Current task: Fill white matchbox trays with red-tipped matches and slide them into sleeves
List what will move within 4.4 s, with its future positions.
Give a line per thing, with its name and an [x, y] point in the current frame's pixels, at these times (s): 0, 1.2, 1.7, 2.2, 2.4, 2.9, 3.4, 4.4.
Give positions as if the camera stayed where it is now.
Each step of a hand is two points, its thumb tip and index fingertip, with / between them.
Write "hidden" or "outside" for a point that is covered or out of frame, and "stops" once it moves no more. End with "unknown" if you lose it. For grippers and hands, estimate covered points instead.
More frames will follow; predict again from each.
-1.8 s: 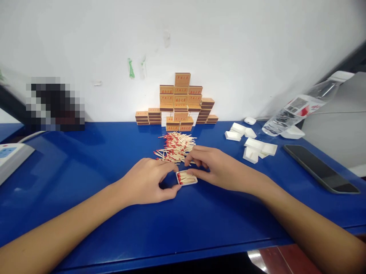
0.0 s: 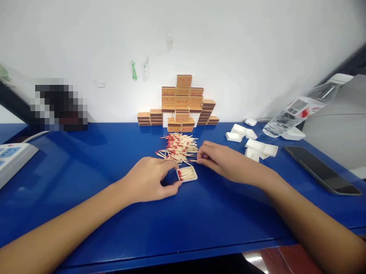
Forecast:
red-tipped match: hidden [188, 155] [185, 165] [187, 175] [187, 176] [187, 175] hidden hidden
red-tipped match: hidden hidden hidden hidden hidden hidden [192, 148] [186, 171]
right hand: [198, 160]/[202, 164] [193, 156]/[193, 157] [192, 165]/[194, 167] [191, 176]/[192, 178] [191, 176]/[195, 178] [192, 174]/[193, 176] [198, 149]/[199, 152] [196, 171]/[193, 173]

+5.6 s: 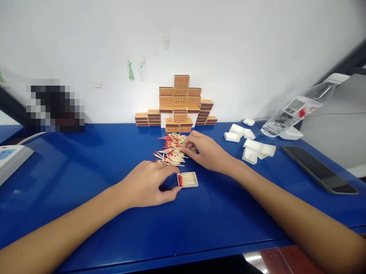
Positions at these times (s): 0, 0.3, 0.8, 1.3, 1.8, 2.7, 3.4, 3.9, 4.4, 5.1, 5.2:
white matchbox tray: [188, 180] [185, 175] [185, 175] [186, 174] [185, 174] [183, 171] stops
red-tipped match: [180, 149] [182, 155] [183, 172] hidden hidden hidden hidden hidden hidden hidden hidden
red-tipped match: hidden hidden hidden hidden [180, 145] [182, 160] [181, 170] stops
left hand: [177, 186]/[179, 177] [175, 181]/[175, 172] [175, 181]/[175, 173] [175, 181]/[175, 173] [175, 181]/[175, 173] [174, 177]/[175, 168] stops
right hand: [183, 149]/[185, 150] [187, 156]/[190, 158] [190, 170]/[189, 175] [185, 142]/[187, 145] [183, 146]/[186, 147] [184, 157]/[188, 159] [185, 169]/[186, 171] [186, 171]/[185, 174] [187, 170]/[184, 171] [185, 170]/[189, 172] [184, 170]/[189, 171]

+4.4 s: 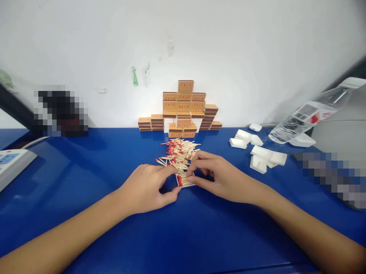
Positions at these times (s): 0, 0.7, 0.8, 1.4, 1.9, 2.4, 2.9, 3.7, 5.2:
white matchbox tray: [186, 180] [186, 181] [187, 180] [188, 182] [186, 179] [187, 180] [191, 186] [189, 172] [182, 161]
orange matchbox sleeve: [212, 107] [212, 107] [212, 107] [212, 107] [212, 107] [212, 107] [212, 107] [212, 107] [199, 154]
red-tipped match: hidden hidden hidden [185, 155] [184, 172] [185, 175] hidden hidden hidden
left hand: [177, 187]/[178, 177] [177, 187]/[179, 176] [177, 186]/[179, 176] [177, 190]/[179, 180] [176, 185]/[178, 174] [176, 186]/[178, 178] [180, 193]/[181, 183] [178, 182]/[178, 169] [173, 169]/[174, 158]
right hand: [191, 179]/[189, 180] [190, 178]/[193, 181] [189, 179]/[193, 180] [189, 155]/[190, 156] [191, 171]/[193, 173] [191, 174]/[190, 175] [232, 137]/[234, 140] [226, 123]/[228, 129] [203, 147]/[209, 159]

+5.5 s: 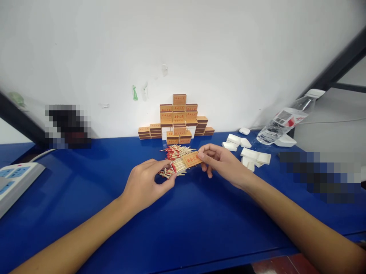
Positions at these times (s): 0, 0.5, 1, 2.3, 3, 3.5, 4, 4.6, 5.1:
white matchbox tray: [179, 165] [178, 167] [177, 173] hidden hidden hidden hidden hidden hidden
orange matchbox sleeve: [192, 160] [183, 165] [178, 173] hidden [143, 126] stops
white matchbox tray: [230, 146] [230, 146] [230, 146] [230, 146] [230, 146] [228, 146] [191, 183] [184, 191] [184, 186]
left hand: [173, 173]/[173, 163] [177, 176]/[177, 162] [183, 182]/[181, 163] unknown
right hand: [196, 153]/[197, 156] [189, 164]/[179, 160] [187, 177]/[175, 160] [201, 156]/[197, 157] [202, 155]/[198, 157] [231, 144]/[231, 145] [198, 185]/[195, 188] [187, 153]/[180, 151] [182, 156]/[180, 153]

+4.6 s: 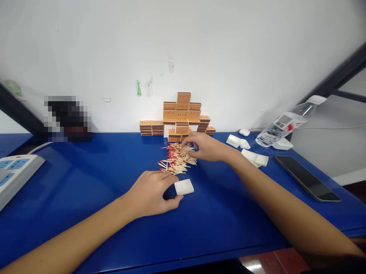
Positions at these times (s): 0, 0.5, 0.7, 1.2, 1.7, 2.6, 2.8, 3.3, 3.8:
white matchbox tray: [184, 187] [184, 183] [183, 183] [182, 182] [181, 180] [181, 182] stops
small bunch of red-tipped matches: hidden hidden hidden [181, 151] [186, 155] [181, 181] stops
left hand: [179, 194]/[178, 186] [178, 191]/[178, 182] [177, 189]/[177, 181] [177, 188]/[177, 178] [176, 186]/[179, 174] [176, 188]/[176, 177] stops
right hand: [188, 151]/[182, 149] [183, 154]/[181, 151] [183, 153]/[183, 153] [184, 152]/[187, 157] [189, 157]/[190, 160] [188, 179]/[189, 182] [187, 180]/[188, 182] [191, 178]/[194, 182] [188, 179]/[190, 183]

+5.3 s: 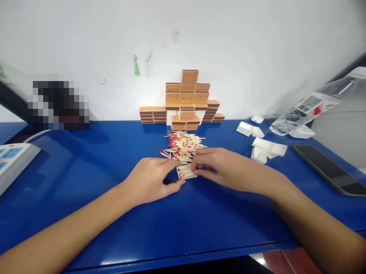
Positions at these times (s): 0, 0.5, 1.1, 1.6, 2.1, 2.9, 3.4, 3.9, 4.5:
right hand: [196, 170]/[197, 176] [193, 169]/[197, 173] [192, 173]/[196, 179] [190, 175]/[198, 181] [190, 170]/[190, 175] unknown

